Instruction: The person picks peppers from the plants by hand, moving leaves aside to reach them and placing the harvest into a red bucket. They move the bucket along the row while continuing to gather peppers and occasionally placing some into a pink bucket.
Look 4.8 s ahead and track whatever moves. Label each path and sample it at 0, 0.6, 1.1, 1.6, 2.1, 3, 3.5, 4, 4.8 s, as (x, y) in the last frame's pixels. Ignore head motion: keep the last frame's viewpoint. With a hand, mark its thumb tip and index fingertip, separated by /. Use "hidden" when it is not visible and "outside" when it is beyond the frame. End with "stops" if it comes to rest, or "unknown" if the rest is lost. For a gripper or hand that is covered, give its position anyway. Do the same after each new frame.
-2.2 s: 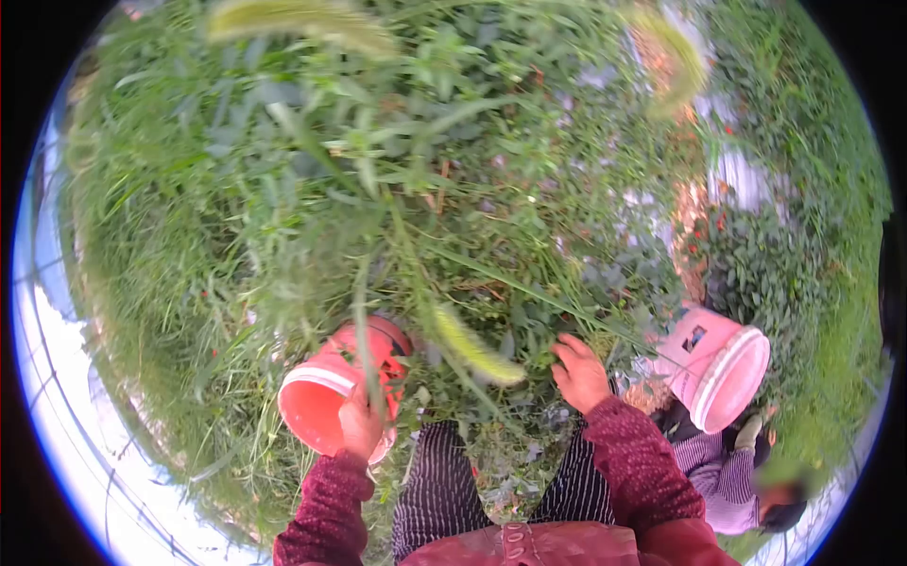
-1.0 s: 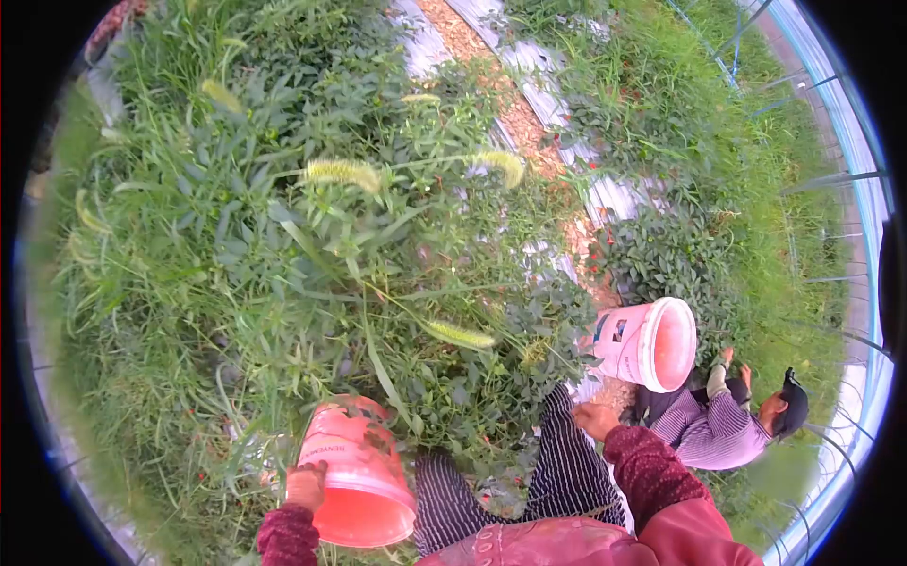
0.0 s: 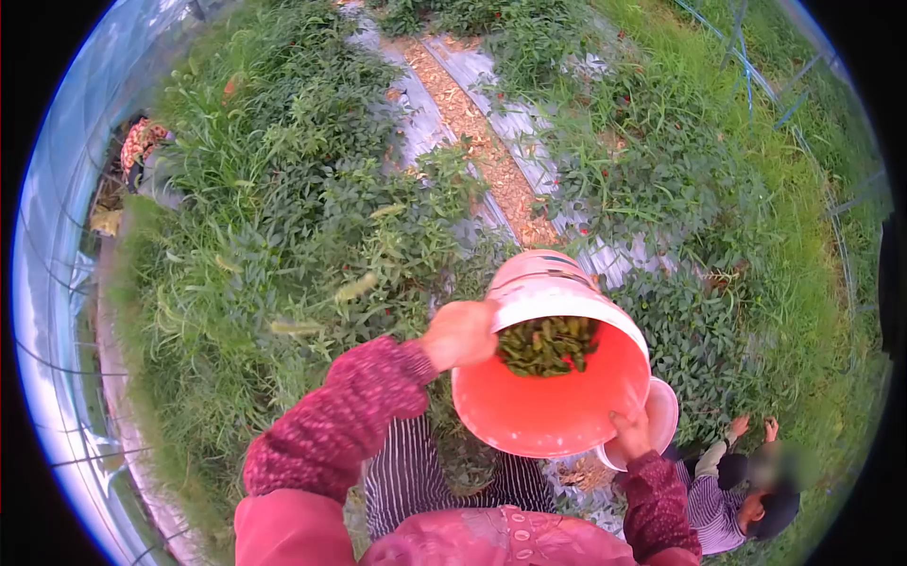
red bucket with white rim: (550, 361) (513, 308) (402, 148) (397, 120) (409, 149) stops
left hand: (487, 334)/(491, 314) (478, 254)/(485, 247) (338, 247)/(342, 248) (364, 245)/(366, 240) (379, 263)/(375, 260) (395, 328)/(391, 316) (390, 319)/(387, 308) (383, 319)/(386, 313) (351, 304)/(355, 287)
right hand: (610, 417)/(620, 388) (566, 371)/(578, 344) (436, 171)/(443, 162) (411, 136)/(415, 138) (411, 161)/(419, 164) (371, 263)/(372, 255) (384, 281)/(379, 283) (390, 305)/(386, 308) (382, 303)/(374, 298)

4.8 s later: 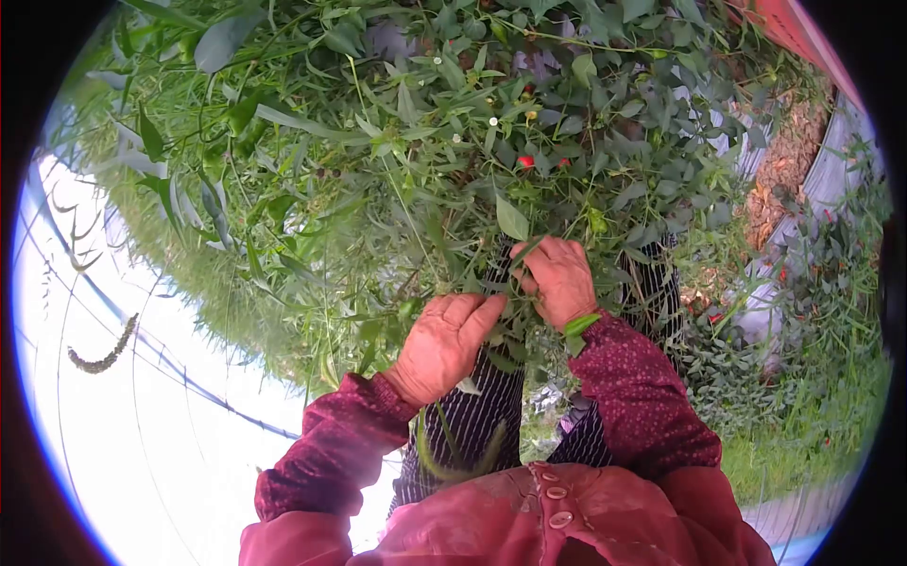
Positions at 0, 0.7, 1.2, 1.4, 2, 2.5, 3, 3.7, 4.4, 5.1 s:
left hand: (471, 329)/(499, 294) (413, 351)/(423, 335) (463, 357)/(453, 322) (471, 362)/(470, 332) (437, 406)/(455, 397) (550, 239)/(540, 229) (547, 251)/(544, 237) (549, 273)/(554, 259) (557, 273)/(560, 263) (560, 277)/(563, 266)
right hand: (531, 277)/(520, 256) (522, 273)/(513, 258) (520, 274)/(515, 258) (519, 273)/(514, 258) (520, 272)/(517, 259) (563, 311)/(555, 277) (595, 239)/(606, 209) (582, 335)/(583, 323) (584, 179)/(584, 174) (564, 175)/(567, 176)

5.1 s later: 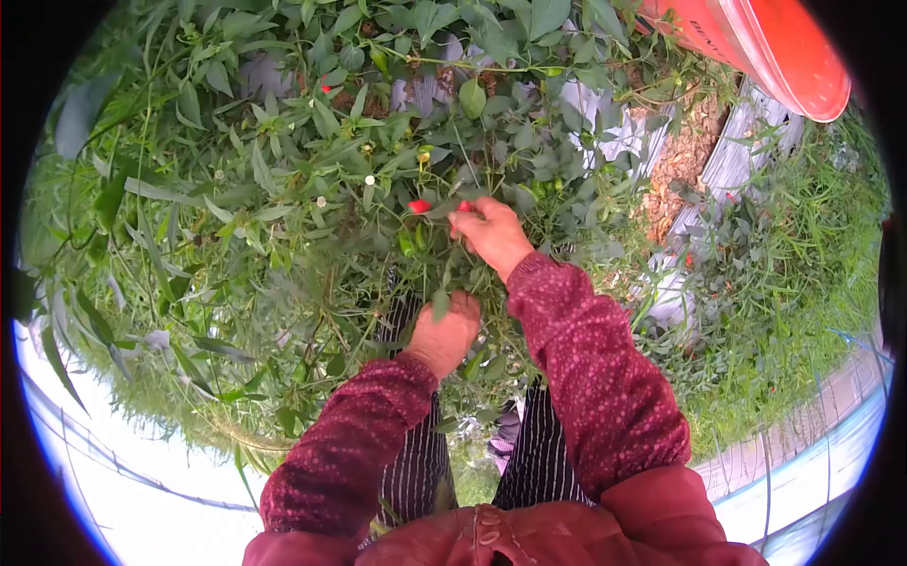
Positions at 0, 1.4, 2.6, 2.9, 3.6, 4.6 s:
handful of green peppers: hidden hidden (456, 239) (491, 244) hidden hidden
left hand: (460, 321)/(461, 310) (375, 265)/(378, 239) (465, 210)/(467, 206) (513, 228)/(506, 221) (477, 270)/(480, 250) (480, 283)/(483, 275)
right hand: (451, 215)/(455, 214) (421, 297)/(422, 288) (441, 327)/(435, 315) (460, 343)/(450, 328) (584, 250)/(578, 239) (515, 342)/(508, 282)

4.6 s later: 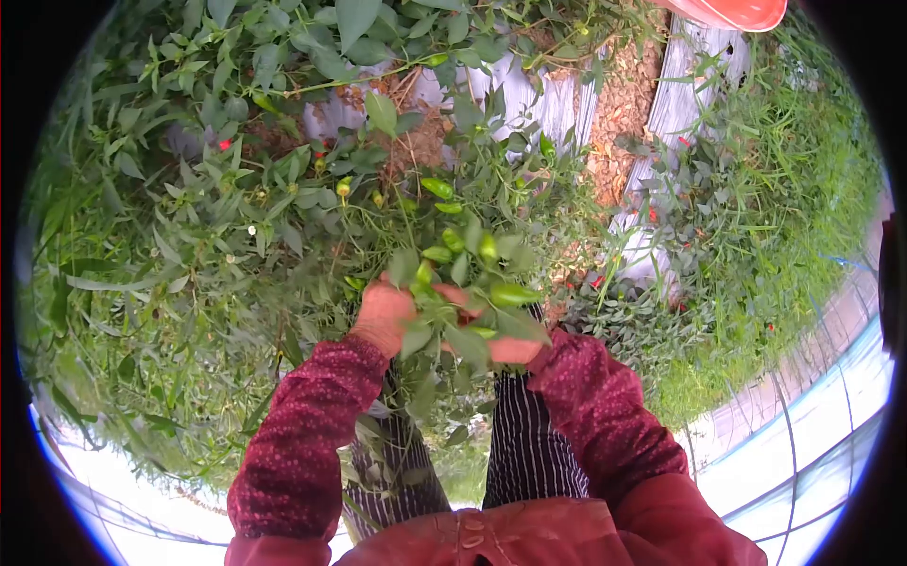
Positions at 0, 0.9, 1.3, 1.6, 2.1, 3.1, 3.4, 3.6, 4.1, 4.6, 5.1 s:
left hand: (416, 291)/(419, 281) (395, 271)/(410, 267) (369, 296)/(372, 264) (272, 299)/(262, 275) (355, 351)/(331, 325) (505, 168)/(508, 159) (380, 295)/(386, 279) (386, 338)/(383, 328) (310, 265)/(318, 256) (306, 347)/(326, 319) (363, 410)/(362, 391)
right hand: (451, 347)/(432, 287) (414, 316)/(406, 282) (404, 341)/(382, 319) (376, 354)/(361, 332) (372, 356)/(357, 332) (383, 348)/(352, 322) (387, 357)/(361, 342) (386, 363)/(370, 355) (385, 352)/(361, 338) (385, 356)/(370, 344) (391, 356)/(377, 347)

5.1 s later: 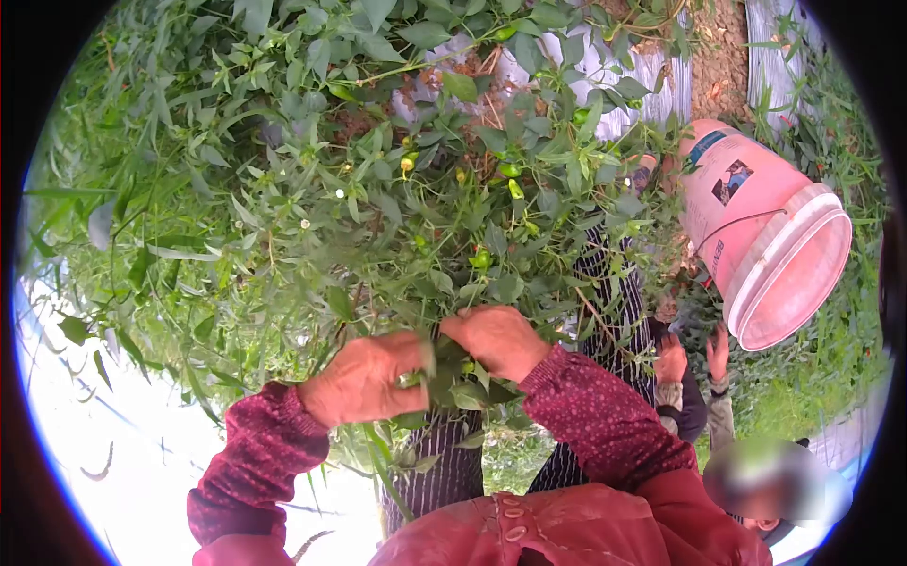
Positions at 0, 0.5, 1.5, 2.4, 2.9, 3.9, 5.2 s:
handful of green peppers: hidden hidden (456, 241) (467, 209) (477, 179) hidden (323, 257)
left hand: (424, 392)/(426, 373) (393, 438)/(399, 435) (465, 255)/(465, 229) (519, 185)/(515, 167) (499, 207)/(503, 188) (394, 378)/(428, 330) (369, 267)/(372, 252)
right hand: (472, 342)/(457, 331) (474, 344)/(460, 332) (457, 349)/(454, 338) (449, 350)/(432, 328) (463, 311)/(442, 271) (466, 264)/(455, 214) (436, 297)/(432, 273)

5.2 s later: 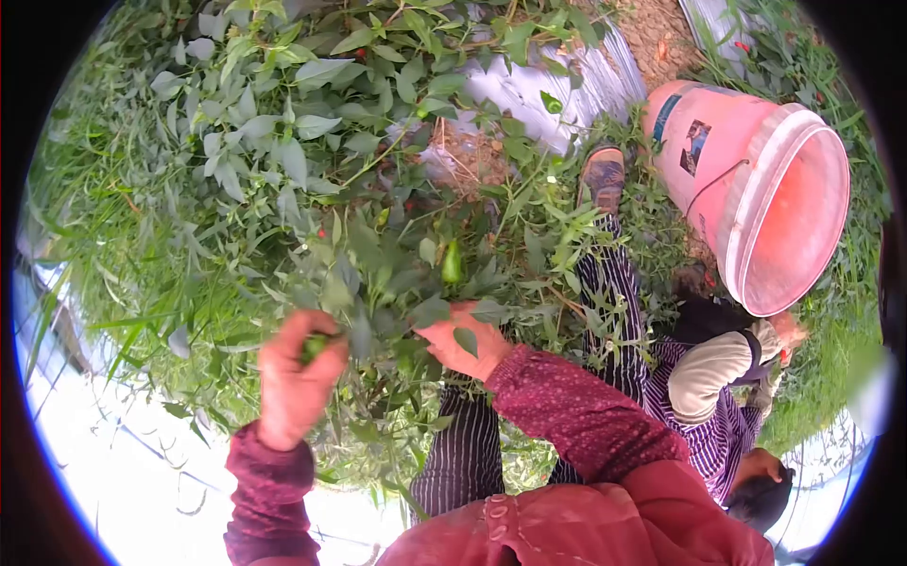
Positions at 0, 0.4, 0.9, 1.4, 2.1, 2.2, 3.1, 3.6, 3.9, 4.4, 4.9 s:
handful of green peppers: (316, 347) (438, 279) (468, 326) (386, 182) (364, 165) outside hidden hidden hidden hidden hidden
left hand: (346, 345)/(343, 338) (451, 294)/(439, 282) (480, 354)/(498, 328) (395, 182)/(415, 150) (400, 194)/(404, 161) outside (585, 136)/(581, 122) (644, 197)/(624, 199) (632, 250)/(616, 254) (651, 189)/(654, 194) (457, 248)/(467, 242)
right hand: (433, 344)/(424, 327) (425, 341)/(424, 336) (432, 352)/(421, 350) (432, 298)/(429, 260) (442, 313)/(439, 287) (431, 305)/(426, 285) (427, 343)/(406, 309) (423, 354)/(402, 325) (405, 355)/(398, 338) (433, 356)/(421, 314) (438, 356)/(427, 306)

